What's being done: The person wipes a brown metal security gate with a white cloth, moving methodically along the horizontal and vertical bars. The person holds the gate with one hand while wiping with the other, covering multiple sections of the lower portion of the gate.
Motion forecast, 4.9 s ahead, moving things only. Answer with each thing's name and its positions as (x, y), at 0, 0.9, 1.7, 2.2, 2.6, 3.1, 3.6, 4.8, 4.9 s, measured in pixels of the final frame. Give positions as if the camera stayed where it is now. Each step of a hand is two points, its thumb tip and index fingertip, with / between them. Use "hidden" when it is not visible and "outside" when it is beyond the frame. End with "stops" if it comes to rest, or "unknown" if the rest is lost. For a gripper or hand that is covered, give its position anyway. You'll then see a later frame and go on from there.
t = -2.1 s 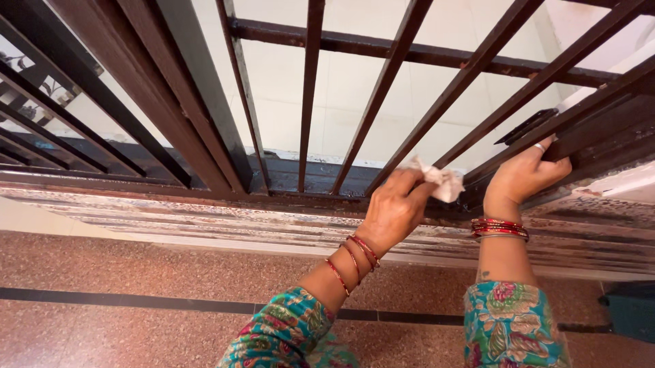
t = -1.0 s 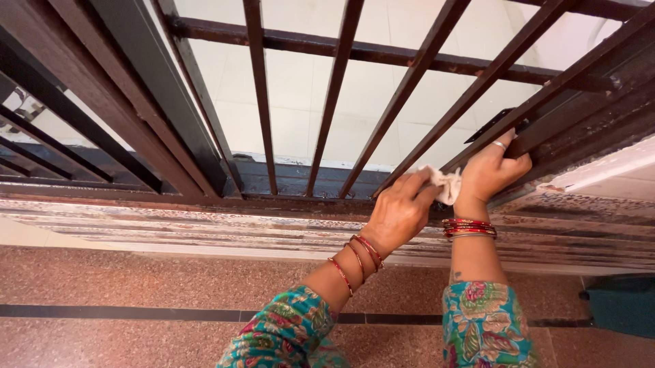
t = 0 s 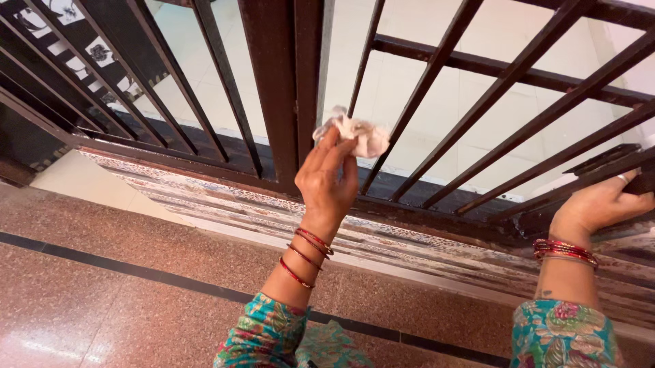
white cloth: (355, 135) (390, 199) hidden hidden hidden (398, 156) (373, 190) (334, 160) (329, 165)
left hand: (349, 147)/(351, 136) (380, 212)/(379, 207) (431, 118)/(417, 131) (446, 116)/(433, 127) (444, 191)/(440, 158) (370, 173)/(370, 165) (362, 172)/(359, 154) (258, 166)/(239, 147) (198, 137)/(161, 120)
right hand: (635, 176)/(652, 173) (387, 230)/(401, 208) (402, 194)/(405, 183) (399, 208)/(402, 194) (414, 194)/(422, 181) (405, 174)/(407, 157) (364, 203)/(367, 187) (339, 176)/(336, 161) (333, 181)/(330, 167)

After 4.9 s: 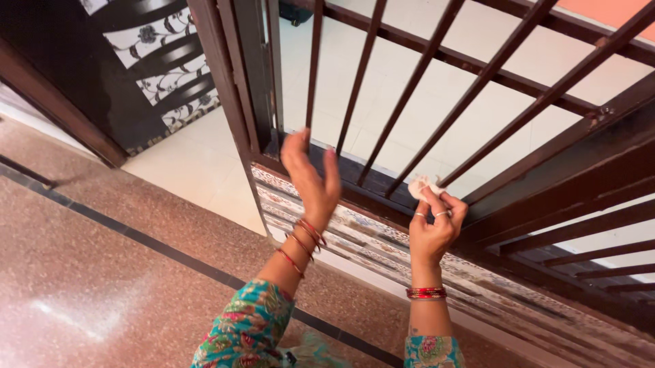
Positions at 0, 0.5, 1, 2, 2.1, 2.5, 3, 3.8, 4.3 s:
white cloth: (424, 187) (411, 150) (373, 173) (349, 148) (345, 160) (338, 173) (310, 137) (278, 105) (272, 146)
left hand: (328, 148)/(305, 130) (260, 38)/(280, 56) (269, 45)/(263, 75) (271, 49)/(269, 77) (270, 50)/(269, 77) (268, 46)/(270, 76) (265, 47)/(269, 77) (271, 55)/(266, 82) (268, 60)/(264, 85)
right hand: (424, 203)/(427, 189) (403, 168)/(409, 153) (371, 186)/(373, 172) (343, 164)/(343, 149) (338, 173)/(338, 162) (337, 179)/(339, 168) (315, 149)/(312, 137) (284, 124)/(276, 104) (275, 161)/(271, 146)

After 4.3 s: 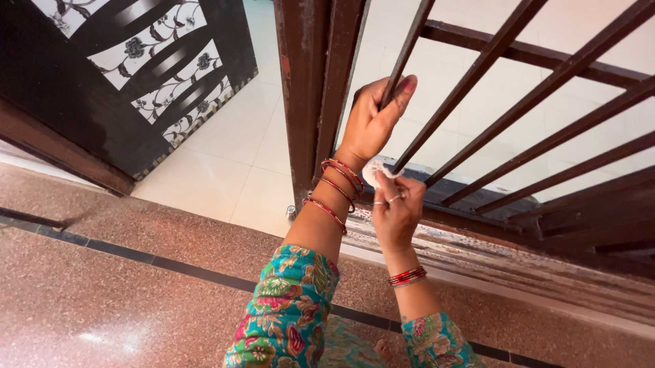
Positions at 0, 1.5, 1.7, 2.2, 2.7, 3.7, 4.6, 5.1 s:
white cloth: (377, 172) (483, 214) (498, 230) outside (542, 232) (522, 216) (548, 183) (485, 210)
left hand: (413, 83)/(394, 111) (408, 81)/(401, 113) (407, 80)/(396, 112) (404, 77)/(395, 110) (412, 78)/(401, 112) (413, 81)/(401, 116) (420, 81)/(410, 116) (424, 81)/(410, 114)
right hand: (380, 187)/(379, 172) (474, 225)/(481, 209) (500, 240)/(503, 225) (648, 233)/outside (537, 242)/(550, 227) (518, 228)/(526, 215) (546, 194)/(554, 179) (486, 223)/(489, 205)

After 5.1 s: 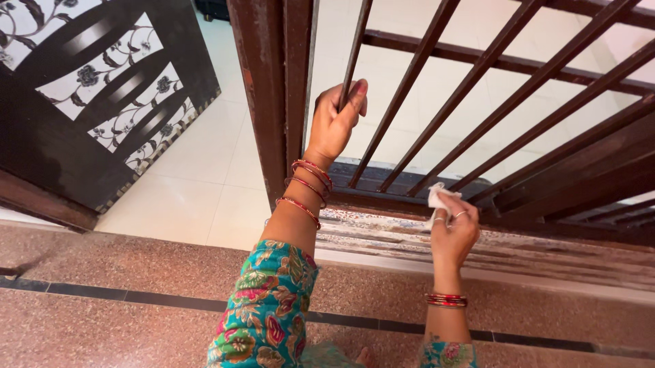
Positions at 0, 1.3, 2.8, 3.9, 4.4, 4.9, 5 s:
white cloth: (440, 198) (406, 194) (377, 122) (349, 184) (347, 196) (372, 186) (395, 190)
left hand: (364, 84)/(357, 115) (358, 83)/(354, 114) (361, 85)/(362, 108) (370, 84)/(374, 109) stops
right hand: (442, 210)/(442, 193) (412, 204)/(409, 191) (388, 139)/(382, 114) (347, 206)/(337, 195) (345, 210)/(350, 186) (362, 204)/(362, 182) (384, 208)/(385, 189)

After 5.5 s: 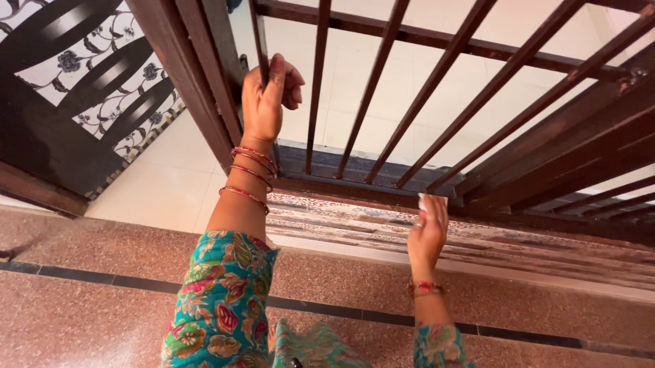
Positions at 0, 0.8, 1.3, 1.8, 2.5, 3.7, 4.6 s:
white cloth: (424, 202) (497, 164) (459, 206) (496, 135) (428, 198) (402, 186) (389, 146)
right hand: (423, 209)/(425, 193) (502, 161)/(518, 151) (466, 209)/(467, 198) (510, 134)/(528, 119) (439, 203)/(444, 189) (410, 187)/(414, 174) (391, 147)/(393, 144)

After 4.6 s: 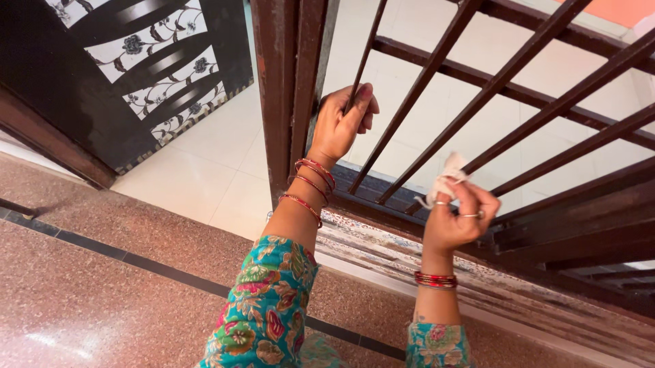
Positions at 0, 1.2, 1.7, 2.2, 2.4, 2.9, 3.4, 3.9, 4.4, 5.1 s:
white cloth: (445, 182) (421, 158) (383, 201) (418, 104) (401, 133) (354, 199) (354, 191) (355, 183) (378, 198) (402, 212)
left hand: (368, 87)/(371, 114) (373, 89)/(376, 118) (378, 90)/(379, 117) (381, 95)/(385, 112) (388, 105)/(394, 99) (384, 94)/(396, 94) (396, 103)/(407, 99) (396, 104)/(407, 110) (390, 97)/(394, 116) (373, 90)/(378, 113)
right hand: (446, 183)/(451, 182) (415, 168)/(414, 156) (383, 213)/(377, 200) (415, 129)/(414, 106) (390, 150)/(390, 134) (352, 206)/(348, 193) (347, 163)/(356, 146) (349, 206)/(346, 186) (376, 218)/(374, 192) (391, 224)/(387, 207)

